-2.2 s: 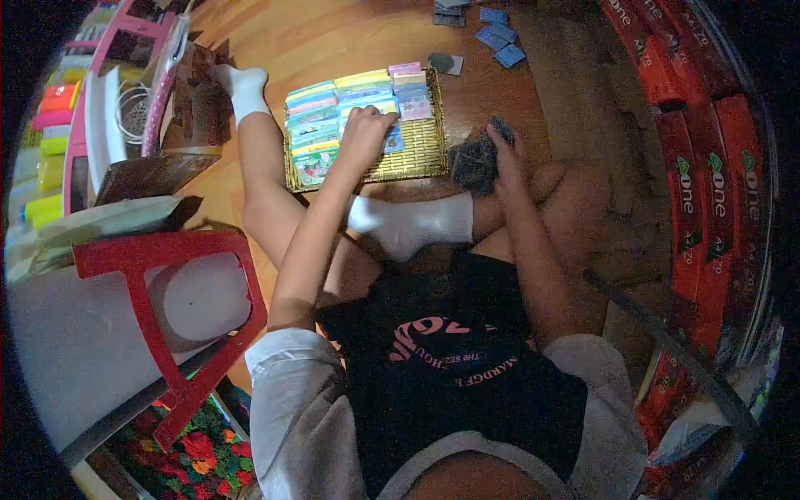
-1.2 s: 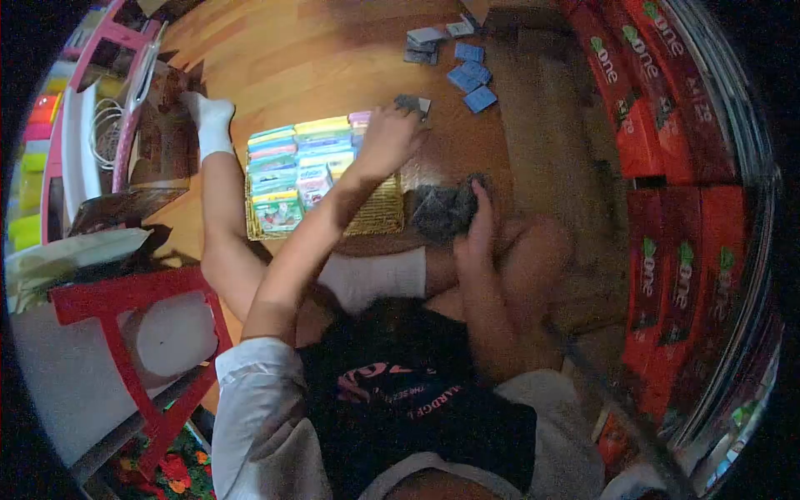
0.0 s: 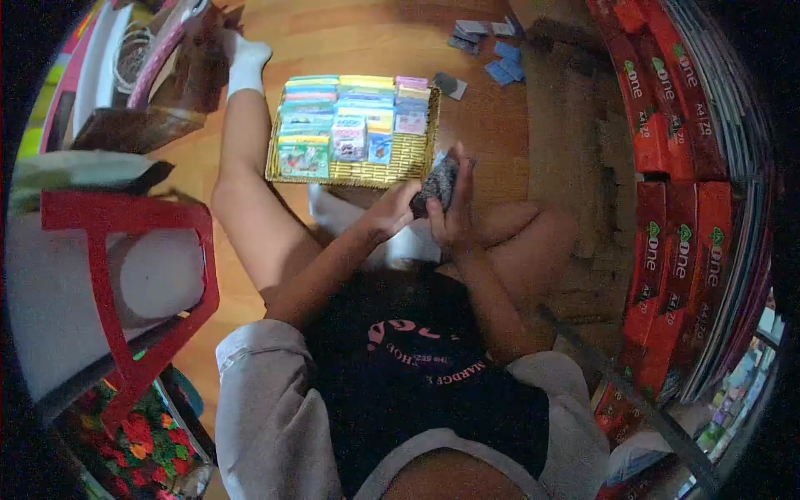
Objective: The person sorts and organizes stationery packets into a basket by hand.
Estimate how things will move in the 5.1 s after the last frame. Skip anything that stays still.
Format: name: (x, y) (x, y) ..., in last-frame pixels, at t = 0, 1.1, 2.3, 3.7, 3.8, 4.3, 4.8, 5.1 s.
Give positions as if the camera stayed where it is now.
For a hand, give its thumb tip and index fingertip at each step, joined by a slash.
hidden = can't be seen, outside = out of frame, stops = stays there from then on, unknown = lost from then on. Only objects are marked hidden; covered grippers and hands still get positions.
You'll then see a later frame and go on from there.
gray cleaning cloth: (438, 184) (465, 184) (465, 179) stops
small blue stationery packet: (440, 160) (406, 200) (374, 150) (377, 152) (378, 152) (377, 150) (379, 151) hidden
left hand: (428, 189)/(437, 190) (406, 218)/(388, 201) (383, 160)/(356, 158) (388, 167)/(371, 169) (389, 166)/(373, 167) (386, 165)/(365, 166) (387, 164)/(368, 162) (437, 109)/(418, 105)
right hand: (440, 190)/(475, 152) (452, 177)/(459, 161) (454, 166)/(463, 154) (450, 164)/(460, 153) (450, 163)/(460, 153) (452, 164)/(461, 155) (452, 164)/(460, 154) (481, 156)/(475, 153)

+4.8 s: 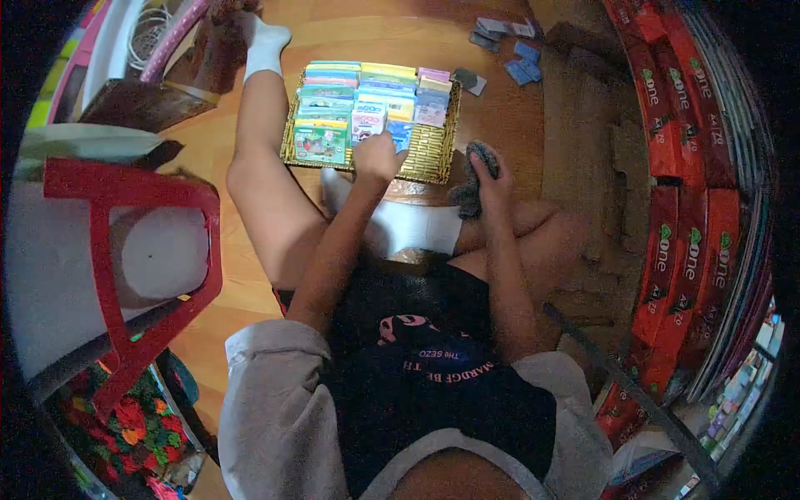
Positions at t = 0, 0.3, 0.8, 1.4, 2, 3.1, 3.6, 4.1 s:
gray cleaning cloth: (476, 175) (476, 174) (489, 185) (509, 177) (481, 169) (480, 141) (482, 154) (482, 154)
gray and white stationery packet: (469, 81) (469, 81) (470, 75) (489, 133) (456, 181) (342, 130) (333, 136) (347, 105)
left hand: (405, 153)/(386, 150) (462, 101)/(443, 96) (482, 87)/(473, 73) (473, 133)/(472, 97) (436, 171)/(426, 126) (320, 121)/(336, 121) (332, 131)/(320, 105) (340, 106)/(335, 69)
right hand: (473, 156)/(480, 147) (500, 151)/(494, 148) (537, 149)/(517, 141) (544, 156)/(540, 150) (499, 149)/(477, 149) (461, 152)/(469, 140) (395, 146)/(401, 111) (395, 144)/(403, 112)

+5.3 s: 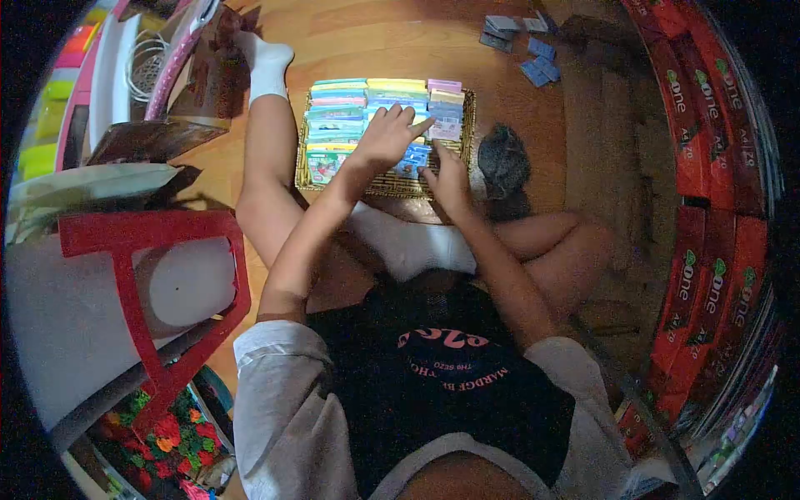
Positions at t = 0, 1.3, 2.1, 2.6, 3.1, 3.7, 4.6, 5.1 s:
gray cleaning cloth: (502, 166) (502, 166) (502, 166) (502, 166) (502, 166) (489, 150) (494, 157) (496, 162)
small blue stationery packet: (546, 69) (546, 69) (546, 69) (546, 69) (546, 69) (546, 69) (483, 104) (420, 146)
left hand: (407, 133)/(429, 120) (409, 188)/(402, 176) (403, 183)/(392, 178) (406, 183)/(396, 180) (402, 181)/(391, 183) (475, 103)/(474, 93) (539, 78)/(536, 70) (397, 130)/(425, 124)
right hand: (424, 166)/(433, 139) (408, 171)/(426, 138) (408, 168)/(417, 153) (407, 167)/(410, 152) (433, 154)/(448, 140) (488, 155)/(499, 127) (485, 159)/(481, 139) (501, 171)/(502, 150)

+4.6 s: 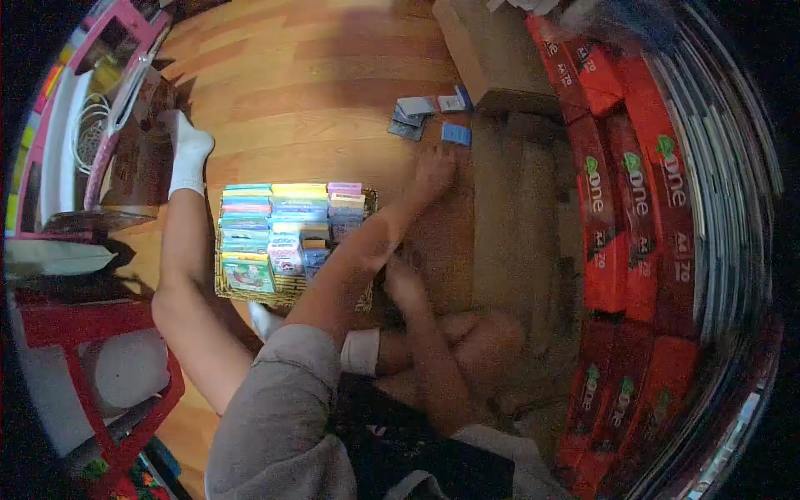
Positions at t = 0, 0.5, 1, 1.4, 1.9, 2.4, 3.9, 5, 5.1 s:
gray cleaning cloth: (392, 266) (392, 274) (305, 323) (329, 311) (353, 314) (357, 322) (418, 287) stops
small blue stationery packet: (377, 216) (307, 277) (310, 317) (313, 345) (326, 337) (330, 350) (313, 285) stops
left hand: (451, 164)/(449, 154) (286, 261)/(314, 251) (292, 318)/(309, 311) (296, 326)/(302, 302) (314, 326)/(316, 309) (317, 341)/(320, 331) (310, 280)/(299, 276) (313, 279)/(304, 279) (315, 280)/(305, 281)
right hand: (385, 266)/(382, 244) (393, 288)/(396, 265) (305, 341)/(296, 316) (326, 322)/(329, 309) (326, 331)/(339, 313) (337, 345)/(349, 320) (398, 294)/(421, 273) stops

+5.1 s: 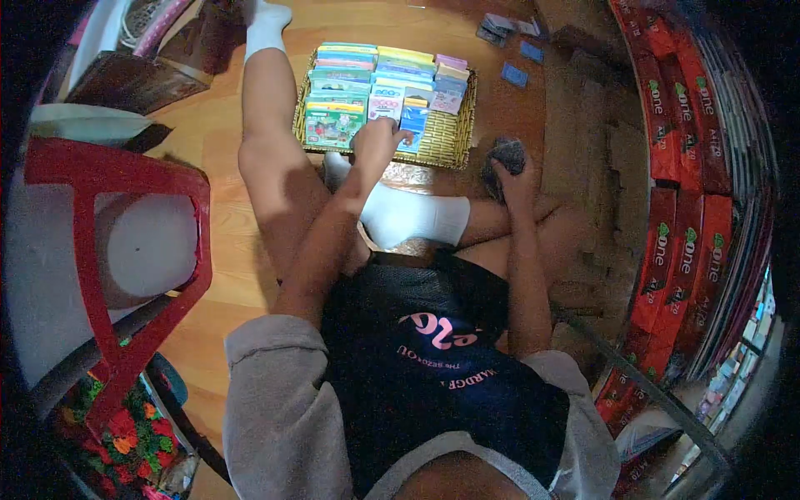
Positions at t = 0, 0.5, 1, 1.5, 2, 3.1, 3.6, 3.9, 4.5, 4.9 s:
gray cleaning cloth: (504, 164) (491, 158) (491, 158) (491, 158) (485, 156) (467, 168) (471, 175) (525, 168) (526, 159) (514, 155)
small blue stationery packet: (409, 137) (408, 134) (405, 133) (408, 120) hidden hidden hidden hidden hidden hidden
small blue stationery packet: (514, 75) (514, 75) (511, 73) (493, 73) (421, 133) (441, 162) (444, 169) (379, 108) (393, 125) (416, 137)
left hand: (411, 136)/(396, 139) (408, 140)/(386, 155) (407, 139)/(386, 150) (414, 126)/(413, 133) (409, 119)/(422, 118) (441, 151)/(449, 150) (442, 175)/(442, 160) (376, 120)/(379, 105) (381, 126)/(380, 108) (411, 143)/(416, 135)
right hand: (492, 162)/(513, 147) (509, 147)/(525, 137) (509, 76)/(520, 56) (489, 88)/(499, 74) (489, 155)/(499, 129) (466, 158)/(473, 150) (464, 169)/(476, 159) (525, 160)/(539, 165) (511, 157)/(529, 155) (506, 154)/(533, 149)

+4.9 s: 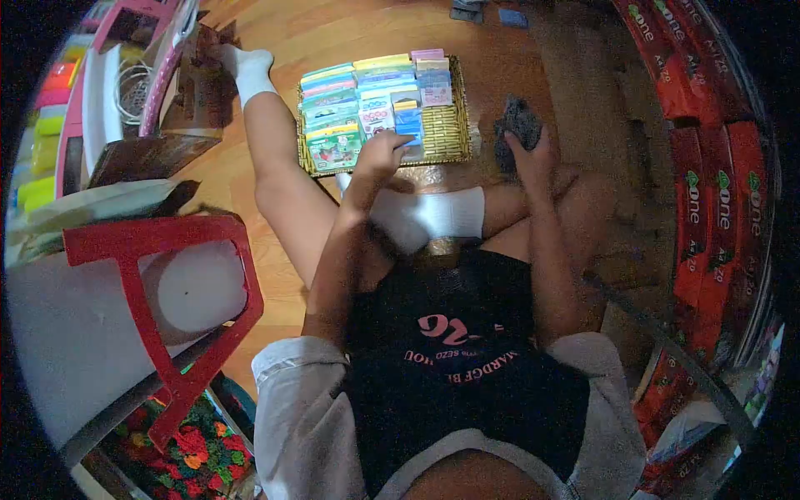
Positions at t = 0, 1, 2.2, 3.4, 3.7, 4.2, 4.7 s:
gray cleaning cloth: (516, 131) (509, 135) (494, 126) (494, 126) (496, 135) (428, 137) (464, 151)
small blue stationery packet: (512, 18) (512, 18) (512, 18) (452, 129) (422, 112) (438, 118) (454, 124)
left hand: (406, 148)/(410, 138) (403, 138)/(393, 125) (319, 110)/(337, 112) (410, 135)/(421, 135) (388, 123)/(393, 121) (415, 148)/(419, 127) (413, 141)/(414, 124)
right hand: (504, 133)/(534, 120) (501, 135)/(522, 122) (508, 49)/(525, 34) (438, 154)/(463, 113) (505, 144)/(502, 115) (427, 136)/(444, 108) (448, 132)/(437, 130)

